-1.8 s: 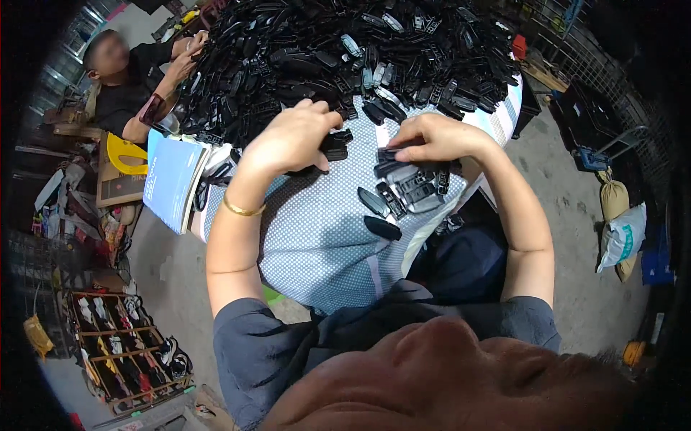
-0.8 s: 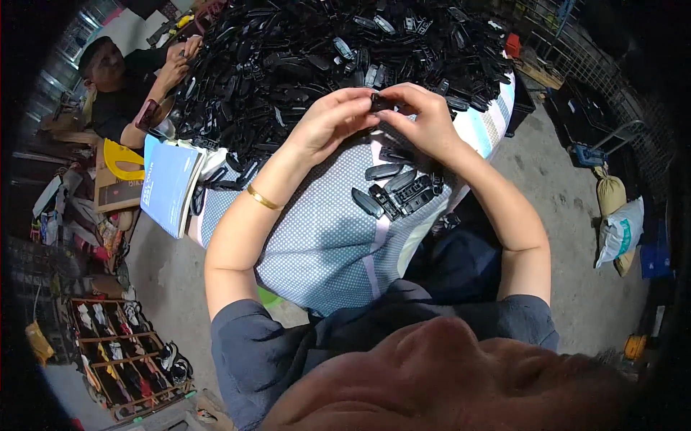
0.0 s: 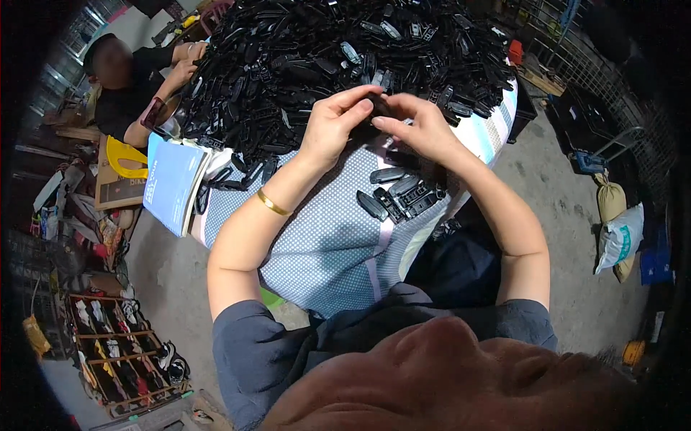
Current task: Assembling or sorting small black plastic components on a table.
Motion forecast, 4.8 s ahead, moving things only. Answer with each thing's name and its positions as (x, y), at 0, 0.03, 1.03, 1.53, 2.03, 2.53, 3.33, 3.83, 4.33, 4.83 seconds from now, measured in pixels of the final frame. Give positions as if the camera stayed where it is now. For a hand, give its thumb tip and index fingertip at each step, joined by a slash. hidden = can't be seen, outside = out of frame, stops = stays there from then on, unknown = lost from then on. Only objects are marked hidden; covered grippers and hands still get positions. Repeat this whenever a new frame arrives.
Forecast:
black plastic clip: (378, 107) (379, 108) (405, 167) (405, 167) (405, 167) (405, 167) (405, 167) (405, 167) hidden hidden
black plastic clip: hidden hidden (377, 131) (375, 123) (388, 136) (382, 114) (381, 117) (386, 110) (389, 141) (410, 164)
left hand: (368, 104)/(376, 90) (368, 105)/(377, 92) (376, 140)/(372, 127) (388, 136)/(386, 114) (395, 149)/(398, 135) (380, 125)/(378, 109) (380, 131)/(377, 113) (372, 108)/(381, 95) (371, 116)/(371, 99) (375, 139)/(374, 122)
right hand: (376, 122)/(379, 105) (374, 125)/(377, 110) (426, 74)/(421, 63) (419, 75)/(416, 59) (398, 101)/(391, 87) (398, 116)/(391, 115) (393, 121)/(388, 123) (382, 127)/(382, 109) (393, 146)/(396, 133) (405, 74)/(407, 64)

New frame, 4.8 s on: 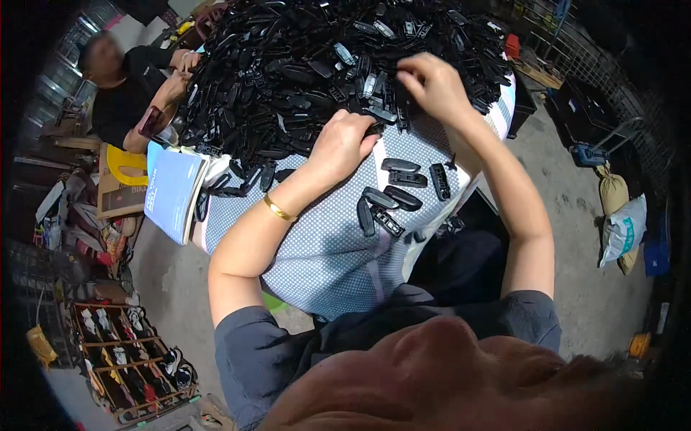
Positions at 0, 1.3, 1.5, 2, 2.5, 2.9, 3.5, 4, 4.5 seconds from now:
black plastic clip: (374, 129) hidden hidden (405, 154) (389, 138) (395, 126) (391, 121) (385, 124) (408, 173)
left hand: (373, 140)/(372, 123) (403, 165)/(415, 151) (403, 167)/(415, 152) (399, 163)/(411, 147) (394, 147)/(397, 129) (388, 130)/(390, 115) (383, 126)/(385, 108) (374, 121)/(382, 108) (388, 144)/(404, 123)
right hand: (401, 73)/(403, 63) (342, 20)/(341, 6) (335, 38)/(332, 24) (343, 37)/(335, 24) (415, 114)/(402, 106) (411, 123)/(405, 105) (397, 124)/(396, 118) (384, 141)/(389, 127) (415, 179)/(408, 162)

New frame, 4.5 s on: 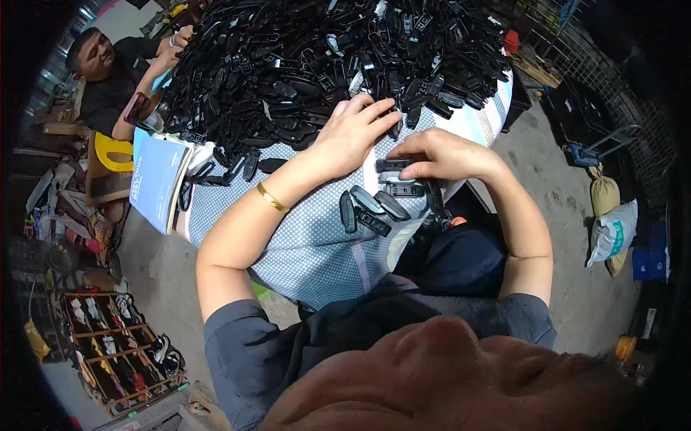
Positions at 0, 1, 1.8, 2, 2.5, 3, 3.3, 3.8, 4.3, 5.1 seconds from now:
black plastic clip: hidden (348, 108) (378, 127) (374, 122) (370, 113) (373, 113) (370, 112) (373, 115) (372, 115) (369, 174)
left hand: (376, 134)/(394, 114) (354, 121)/(349, 106) (375, 134)/(381, 119) (362, 115)/(367, 99) (373, 126)/(374, 101) (370, 127)/(380, 100) (367, 120)/(371, 98) (361, 111)/(371, 90) (363, 113)/(372, 100) (368, 116)/(370, 108)
right hand: (403, 171)/(396, 154) (398, 138)/(378, 121) (392, 130)/(391, 119) (382, 120)/(380, 111) (386, 110)/(383, 102) (385, 117)/(385, 107) (382, 120)/(381, 107) (366, 139)/(369, 115) (370, 134)/(378, 120) (401, 110)/(392, 100)

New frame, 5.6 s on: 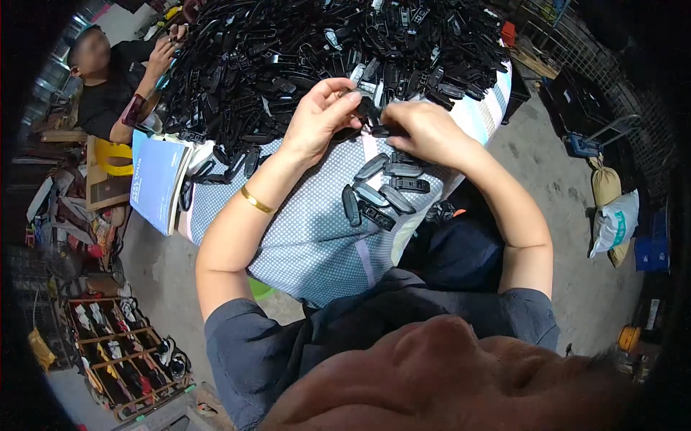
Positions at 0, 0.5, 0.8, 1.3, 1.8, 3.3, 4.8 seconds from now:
black plastic clip: (366, 109) (376, 108) (373, 108) (374, 103) (376, 115) (383, 164) (383, 164)
left hand: (354, 96)/(355, 88) (369, 119)/(373, 97) (368, 119)/(370, 95) (359, 102)/(366, 82) (361, 106)/(375, 95) (371, 119)/(366, 108) (358, 108)/(369, 95)
right hand: (395, 135)/(388, 116) (394, 90)/(384, 79) (382, 106)/(377, 104) (371, 118)/(375, 109) (367, 132)/(372, 118) (382, 117)/(388, 102) (370, 127)/(374, 116)

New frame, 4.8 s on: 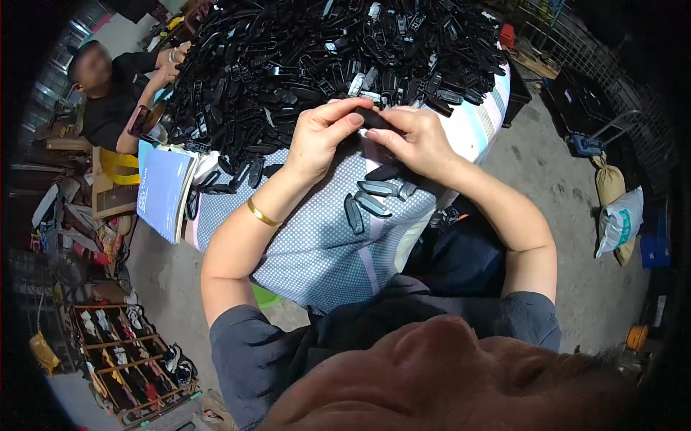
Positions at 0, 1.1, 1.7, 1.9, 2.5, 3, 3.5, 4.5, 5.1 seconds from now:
black plastic clip: (373, 119) (361, 144) (365, 146) (358, 131) (374, 164) (374, 164) (374, 164) (374, 164) hidden
black plastic clip: hidden hidden hidden hidden hidden (368, 118) (368, 108) (367, 118) (371, 167)
left hand: (357, 118)/(368, 104) (379, 146)/(377, 136) (376, 138)/(374, 140) (376, 133)/(375, 129) (384, 143)/(393, 113) (372, 125)/(368, 110) (370, 121)/(365, 95) (357, 113)/(367, 98) (383, 162)/(380, 153)
right hand: (370, 136)/(374, 125) (344, 184)/(338, 102) (342, 171)/(342, 110) (375, 113)/(370, 83) (401, 131)/(397, 120) (424, 117)/(414, 106) (379, 104)/(376, 81) (362, 133)/(368, 123) (388, 134)/(393, 121)

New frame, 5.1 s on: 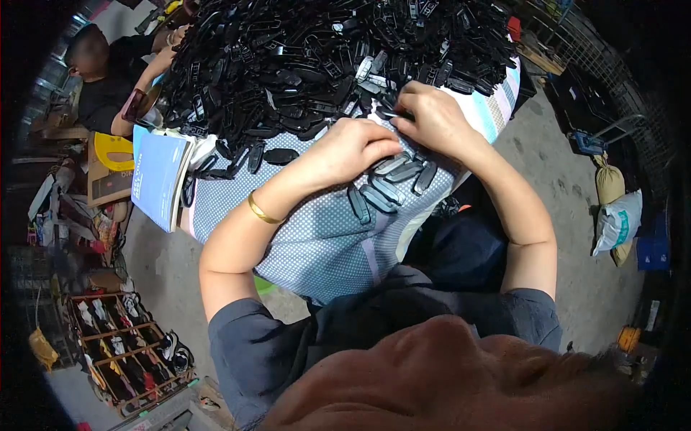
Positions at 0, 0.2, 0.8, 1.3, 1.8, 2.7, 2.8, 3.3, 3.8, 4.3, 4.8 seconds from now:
black plastic clip: hidden hidden (417, 79) (378, 86) (373, 92) (378, 103) (379, 102) (384, 110) (389, 137) stops
black plastic clip: hidden hidden hidden hidden hidden hidden hidden hidden (406, 122) (386, 88) (383, 94)
left hand: (392, 149)/(388, 139) (362, 105)/(360, 94) (366, 106)/(365, 94) (367, 83)/(365, 74) (366, 96)/(371, 78) (362, 91)/(376, 83) (363, 90)/(377, 82) (387, 123)/(385, 91) (370, 102)/(362, 98) (369, 100)/(361, 90) (370, 94)/(376, 76)
right hand: (396, 120)/(402, 107) (402, 103)/(406, 92) (413, 91)/(403, 64) (395, 99)/(381, 83) (394, 91)/(380, 82) (372, 120)/(373, 110) (371, 120)/(373, 109) (390, 120)/(384, 96) (414, 127)/(411, 112) (395, 98)/(389, 77) (395, 92)/(386, 89)

